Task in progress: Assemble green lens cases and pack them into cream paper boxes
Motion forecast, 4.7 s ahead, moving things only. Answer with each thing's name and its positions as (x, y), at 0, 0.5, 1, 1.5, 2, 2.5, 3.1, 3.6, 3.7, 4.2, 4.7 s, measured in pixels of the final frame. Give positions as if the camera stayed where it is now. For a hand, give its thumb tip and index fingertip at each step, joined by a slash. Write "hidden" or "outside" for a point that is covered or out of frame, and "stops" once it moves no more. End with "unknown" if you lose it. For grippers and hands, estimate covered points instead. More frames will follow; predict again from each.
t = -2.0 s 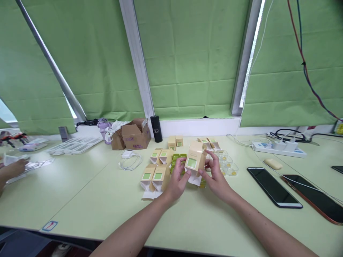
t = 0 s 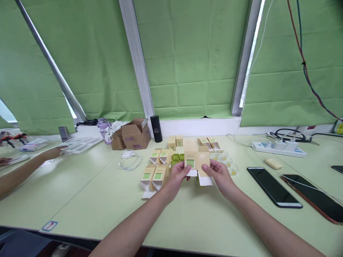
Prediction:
cream paper box: (197, 162) (196, 156) (207, 173) (204, 175) (205, 173) (188, 147) (187, 140) (192, 142) (193, 143) (194, 143) hidden
left hand: (193, 166)/(194, 169) (192, 167)/(192, 164) (188, 169)/(196, 164) (186, 170)/(198, 167) (186, 169)/(197, 167) (186, 156)/(185, 160) (187, 140)/(185, 144) unknown
right hand: (203, 165)/(200, 165) (204, 162)/(203, 160) (210, 161)/(207, 156) (204, 166)/(205, 156) (204, 166)/(206, 155) (203, 163)/(202, 158) (202, 164)/(200, 164) stops

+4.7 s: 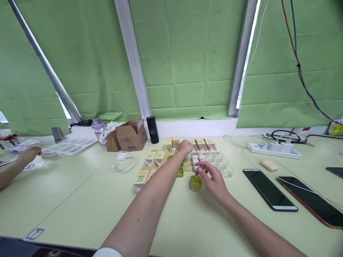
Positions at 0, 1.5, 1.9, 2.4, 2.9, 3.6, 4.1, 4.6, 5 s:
green lens case shell: (196, 181) (196, 181) (194, 175) (189, 169) (194, 168) (193, 167) (192, 168) stops
clear plastic cover: (196, 188) (197, 187) (195, 181) (193, 171) (196, 169) (195, 169) (195, 168) (195, 171) (195, 171)
right hand: (198, 167)/(195, 167) (200, 167)/(201, 169) (199, 168)/(199, 168) (193, 173)/(193, 166) (201, 167)/(198, 163) (200, 168)/(197, 165) (200, 168)/(197, 162) (197, 171)/(198, 161) (194, 176)/(199, 160)

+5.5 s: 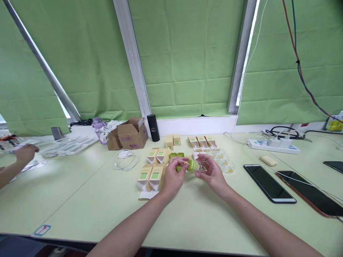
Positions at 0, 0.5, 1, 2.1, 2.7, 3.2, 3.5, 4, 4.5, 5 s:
green lens case shell: (192, 165) (192, 169) (192, 169) (181, 162) (181, 160) (181, 158) (181, 159) (180, 159) (183, 164) (185, 165)
clear plastic cover: (198, 166) (197, 169) (197, 170) (196, 167) (216, 157) (233, 173) (233, 174) (231, 177) stops
left hand: (187, 163)/(187, 165) (189, 168)/(190, 171) (186, 168)/(189, 171) (178, 155)/(176, 160) (179, 155)/(176, 160) (179, 155)/(176, 160) (179, 155)/(176, 160) (179, 157)/(177, 162) (182, 161)/(180, 164) (185, 163)/(183, 163)
right hand: (194, 173)/(198, 157) (194, 177)/(193, 161) (193, 176)/(194, 161) (197, 173)/(195, 167) (220, 160)/(219, 163) (241, 178)/(240, 179) (241, 179)/(238, 179) (227, 165)/(223, 159) (196, 169)/(187, 159) (194, 169)/(187, 161)

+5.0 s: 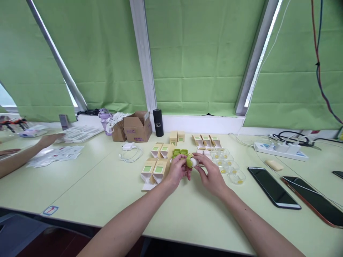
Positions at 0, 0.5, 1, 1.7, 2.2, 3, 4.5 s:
green lens case shell: (189, 161) (193, 161) (193, 161) (193, 161) (197, 160) (195, 160) (193, 161)
left hand: (189, 160)/(187, 160) (184, 157)/(183, 157) (186, 159)/(184, 157) (189, 159)/(188, 157) (197, 164)/(194, 158) (195, 164)/(195, 157) (193, 163)/(194, 157)

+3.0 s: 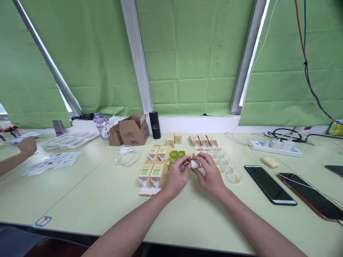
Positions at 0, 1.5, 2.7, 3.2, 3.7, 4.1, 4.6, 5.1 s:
green lens case shell: (192, 161) (190, 162) (184, 157) stops
white lens case insert: (195, 164) (195, 164) (203, 156) (202, 156) (203, 158) (203, 158) (208, 163) (209, 170)
left hand: (192, 165)/(193, 158) (190, 164)/(191, 158) (187, 157)/(184, 151) (185, 158)/(183, 149) stops
right hand: (195, 168)/(192, 158) (194, 167)/(191, 160) (205, 154)/(201, 155) (204, 156)/(202, 153) (201, 160)/(201, 153) (199, 163)/(202, 151) (214, 166)/(206, 161) (219, 173)/(209, 171)

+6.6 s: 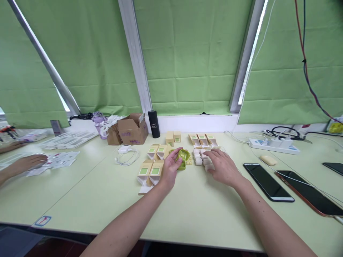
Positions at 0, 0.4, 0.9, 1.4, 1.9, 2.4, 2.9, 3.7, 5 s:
left hand: (184, 157)/(182, 148) (184, 158)/(182, 148) (184, 157)/(182, 148) (184, 157)/(182, 148) (184, 157)/(182, 148) (184, 157)/(182, 148) (183, 157)/(182, 149) (190, 162)/(184, 153) (188, 158)/(188, 164)
right hand: (211, 169)/(204, 155) (203, 171)/(203, 154) (201, 167)/(202, 158) (204, 165)/(204, 160) (206, 166)/(207, 166) (210, 169)/(208, 164) (214, 167)/(209, 163) (191, 167)/(193, 157) (189, 162)/(191, 153)

